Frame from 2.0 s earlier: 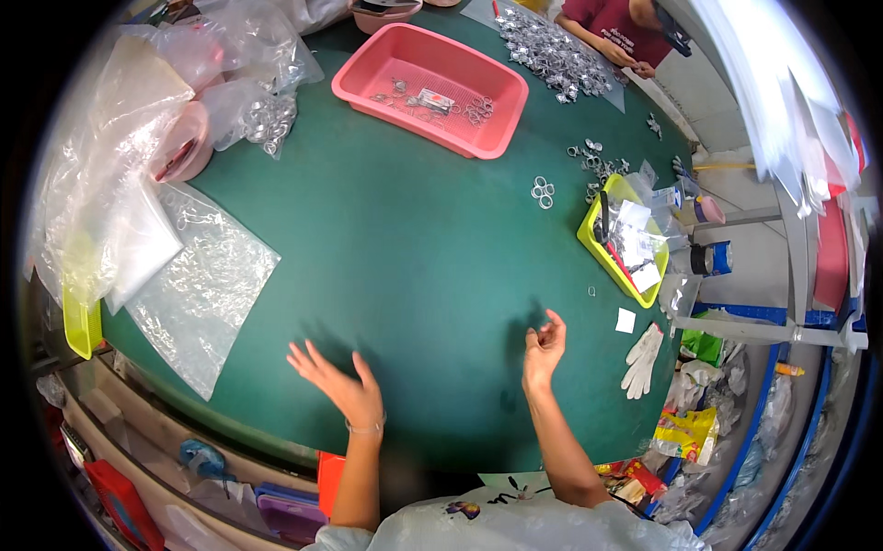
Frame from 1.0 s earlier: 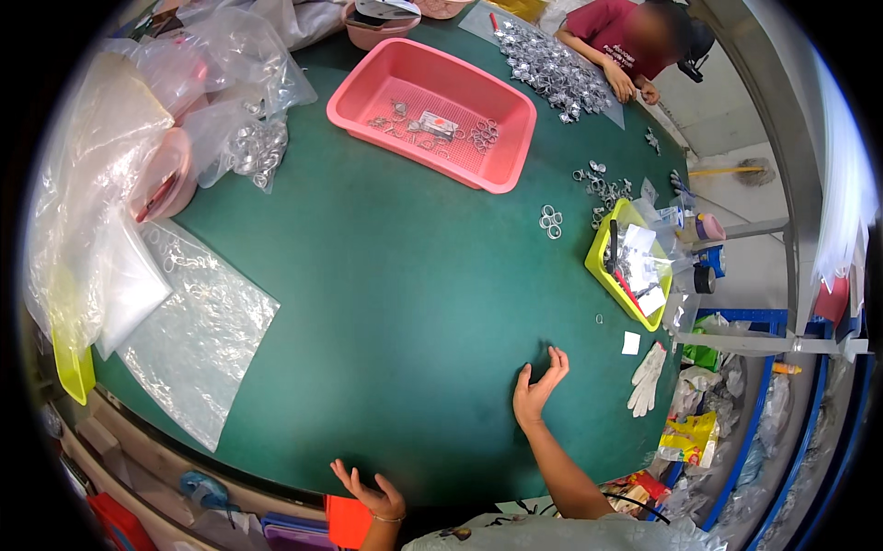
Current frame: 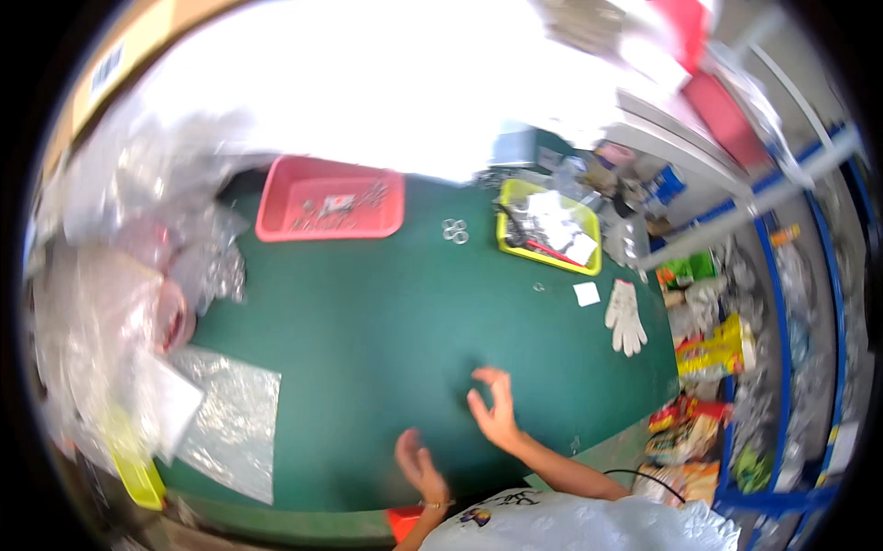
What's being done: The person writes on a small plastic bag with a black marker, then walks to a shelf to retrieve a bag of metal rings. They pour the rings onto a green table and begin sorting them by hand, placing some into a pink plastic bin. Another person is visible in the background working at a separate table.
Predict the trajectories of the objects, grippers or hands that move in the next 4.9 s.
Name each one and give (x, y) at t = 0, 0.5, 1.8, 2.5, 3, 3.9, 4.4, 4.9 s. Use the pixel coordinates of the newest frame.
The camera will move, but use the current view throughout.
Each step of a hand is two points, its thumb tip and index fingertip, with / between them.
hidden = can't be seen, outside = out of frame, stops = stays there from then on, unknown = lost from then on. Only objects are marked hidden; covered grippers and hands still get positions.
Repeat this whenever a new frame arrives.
left hand: (427, 452)/(413, 437) (631, 474)/(638, 452) (664, 435)/(664, 435) (643, 508)/(631, 508) (623, 503)/(613, 501) (658, 505)/(647, 497) (654, 544)/(645, 536) (647, 526)/(636, 521)
right hand: (472, 397)/(478, 375) (629, 436)/(617, 428) (631, 502)/(630, 512) (618, 508)/(612, 511) (618, 486)/(610, 491) (665, 489)/(669, 484) (658, 510)/(651, 509) (678, 496)/(674, 495)

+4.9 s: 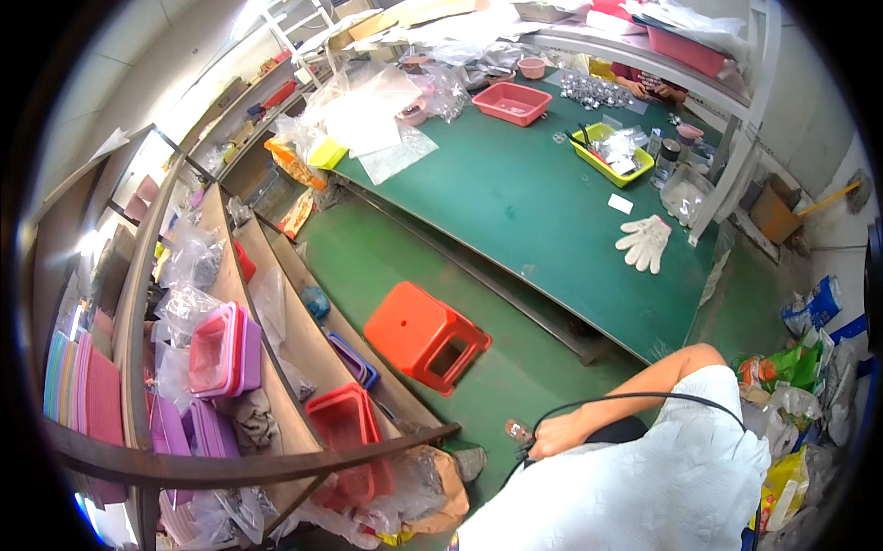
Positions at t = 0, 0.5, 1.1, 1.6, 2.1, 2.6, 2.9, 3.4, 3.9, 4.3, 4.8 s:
left hand: (491, 472)/(495, 460) (505, 480)/(505, 470) (506, 518)/(504, 515) (466, 501)/(470, 496) (424, 406)/(429, 403) (433, 369)/(436, 369) (409, 343)/(410, 347) (359, 284)/(365, 287) (292, 241)/(297, 241) (264, 238)/(265, 242) (246, 234)/(247, 238)
right hand: (548, 463)/(547, 454) (575, 468)/(574, 455) (557, 485)/(555, 478) (496, 425)/(489, 430) (476, 287)/(473, 289) (458, 238)/(455, 241) (451, 256)/(448, 257) (414, 246)/(417, 248) (312, 237)/(318, 240) (232, 229)/(227, 229) (210, 236)/(210, 243)

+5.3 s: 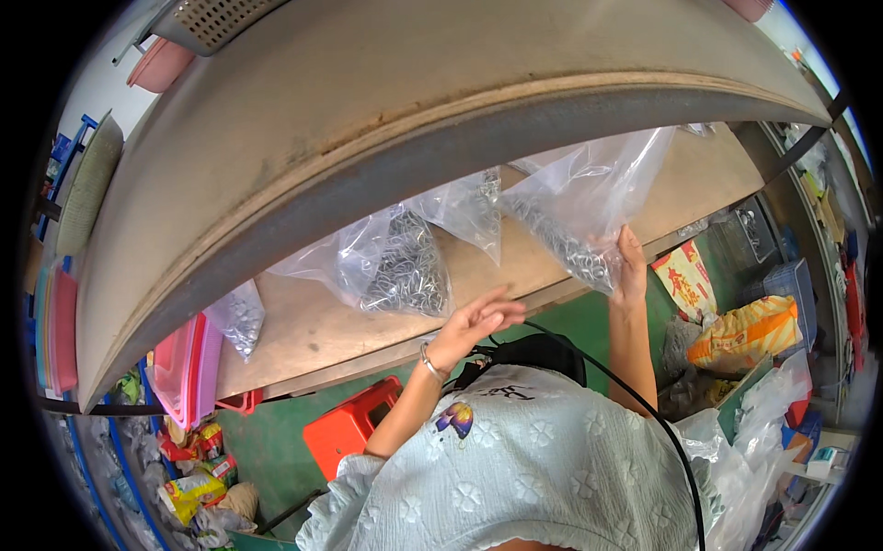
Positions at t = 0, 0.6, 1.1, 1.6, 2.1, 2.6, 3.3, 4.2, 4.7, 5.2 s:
clear bag of small metal rings: (586, 207) (547, 239) (495, 264) (443, 285) (396, 304) (372, 310) (380, 311) (619, 208) (625, 188) (612, 195)
clear bag of metal wire clips: (386, 262) (386, 262) (386, 262) (386, 262) (386, 262) (386, 262) (386, 262) (366, 247) (360, 259) (362, 269)
left hand: (500, 314)/(511, 290) (480, 311)/(472, 249) (426, 347)/(422, 265) (395, 365)/(390, 280) (368, 370)/(365, 307) (349, 371)/(343, 323) (352, 356)/(363, 312) (375, 260)/(322, 256) (325, 269)/(312, 254) (318, 280)/(303, 268)
right hand: (629, 227)/(606, 222) (626, 258)/(607, 259) (603, 275)/(580, 270) (571, 281)/(544, 285) (527, 289)/(501, 296) (498, 287)/(469, 287) (533, 292)/(513, 290) (698, 263)/(689, 244) (662, 232)/(658, 222) (635, 220)/(628, 211)

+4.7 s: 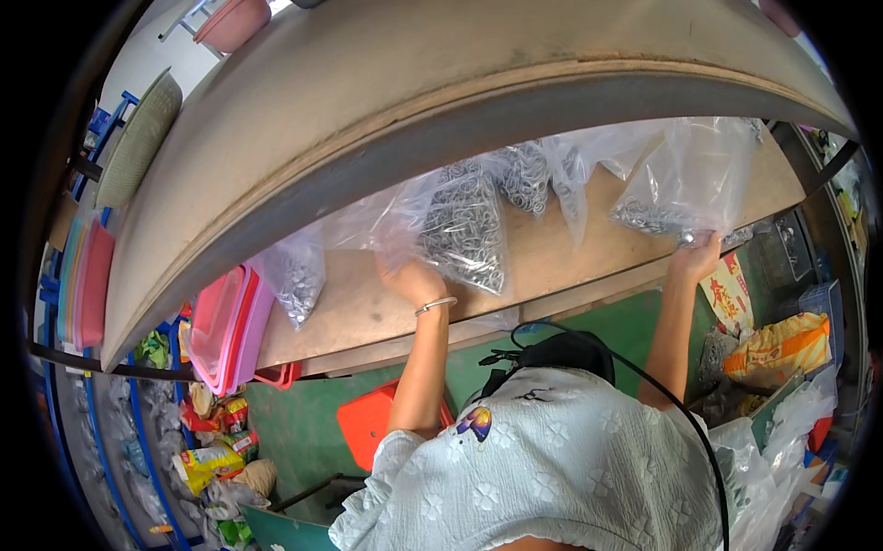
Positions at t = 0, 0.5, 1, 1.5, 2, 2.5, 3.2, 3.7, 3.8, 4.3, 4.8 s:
clear bag of small metal rings: (687, 183) (677, 188) (656, 180) (668, 186) stops
clear bag of metal wire clips: (441, 227) (443, 237) (447, 243) (449, 246) (439, 246) stops
clear bag for large metal rings: (524, 172) (524, 172) (524, 172) (524, 172) (535, 189) (543, 201) (555, 232) (474, 271) (451, 282) (391, 355) (329, 494)
left hand: (399, 238)/(384, 223) (388, 249)/(372, 238) (401, 253)/(374, 247) (410, 267)/(365, 267) (404, 301)/(369, 292) (402, 313)/(374, 301) (483, 251)/(535, 221) (454, 318)/(475, 275) (442, 329)/(461, 288) (412, 423)/(403, 381) (398, 538)/(376, 517)
right hand: (716, 230)/(713, 220) (692, 216)/(685, 208) (641, 202)/(648, 193) (579, 199)/(585, 189) (530, 208)/(571, 165) (559, 145)/(553, 144) (652, 206)/(636, 193) (601, 221)/(579, 206) (579, 217)/(558, 205) (467, 243)/(441, 245) (339, 416)/(335, 429)

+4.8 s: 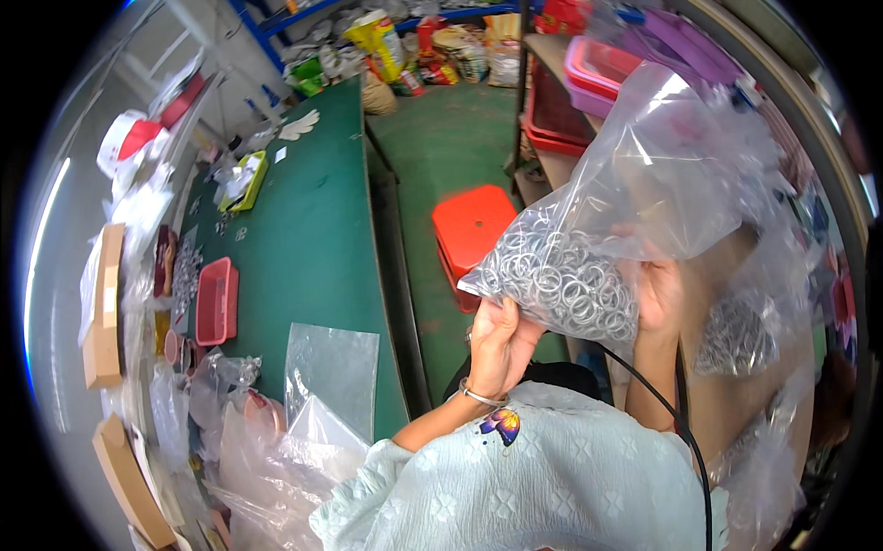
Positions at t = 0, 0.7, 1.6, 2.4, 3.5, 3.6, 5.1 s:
clear bag for large metal rings: (600, 227) (415, 122) (328, 157) (315, 233) (295, 237) (294, 235) (271, 249)
pile of metal rings: hidden hidden hidden hidden (285, 234) (285, 232) (272, 213)
left hand: (507, 299)/(522, 268) (373, 191)/(375, 177) (314, 211)/(318, 197) (309, 276)/(313, 270) (291, 253)/(287, 253) (289, 250)/(285, 249) (237, 265)/(234, 274)
right hand: (643, 237)/(624, 228) (451, 102)/(434, 108) (350, 131)/(339, 139) (330, 217)/(324, 222) (308, 226)/(312, 237) (307, 225)/(311, 236) (277, 249)/(276, 258)

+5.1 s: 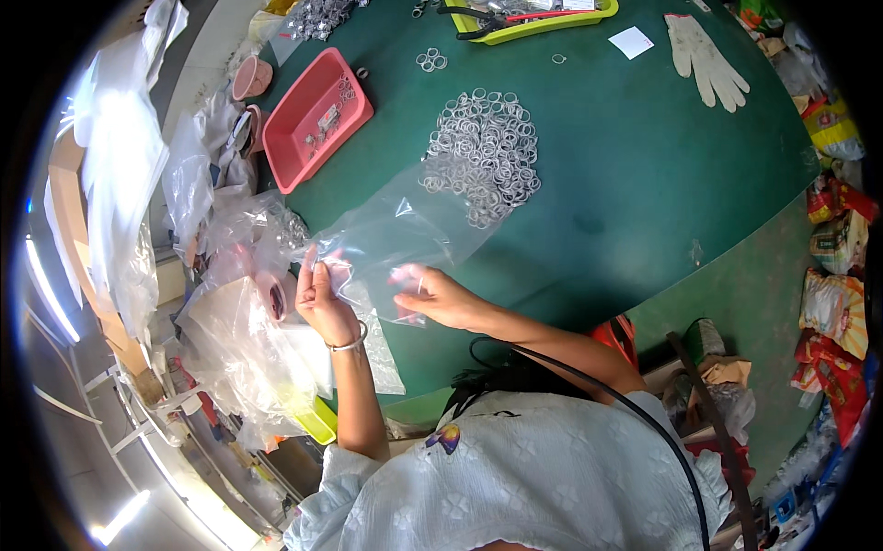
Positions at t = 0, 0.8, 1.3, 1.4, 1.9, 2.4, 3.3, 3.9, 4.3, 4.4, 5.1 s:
clear bag for large metal rings: (407, 237) (389, 262) (392, 252) (388, 249) (383, 255) stops
single metal ring: hidden hidden hidden (542, 163) (546, 152) (541, 164) (498, 187) (404, 77) (391, 27) (383, 26) (375, 25)
left hand: (322, 264)/(316, 246) (323, 307)/(318, 300) (355, 294)/(333, 282) (382, 290)/(363, 274) (462, 285)/(455, 262) (487, 263)/(484, 239) (494, 198)/(495, 186) (405, 83)/(408, 81) (386, 30)/(386, 29) (382, 27)/(382, 26) (372, 25)/(373, 27)
right hand: (397, 297)/(391, 281) (478, 152)/(479, 126) (527, 169)/(530, 147) (531, 170)/(536, 149) (557, 152)/(550, 141) (540, 161)/(538, 153) (511, 183)/(510, 178) (600, 111)/(597, 107) stops

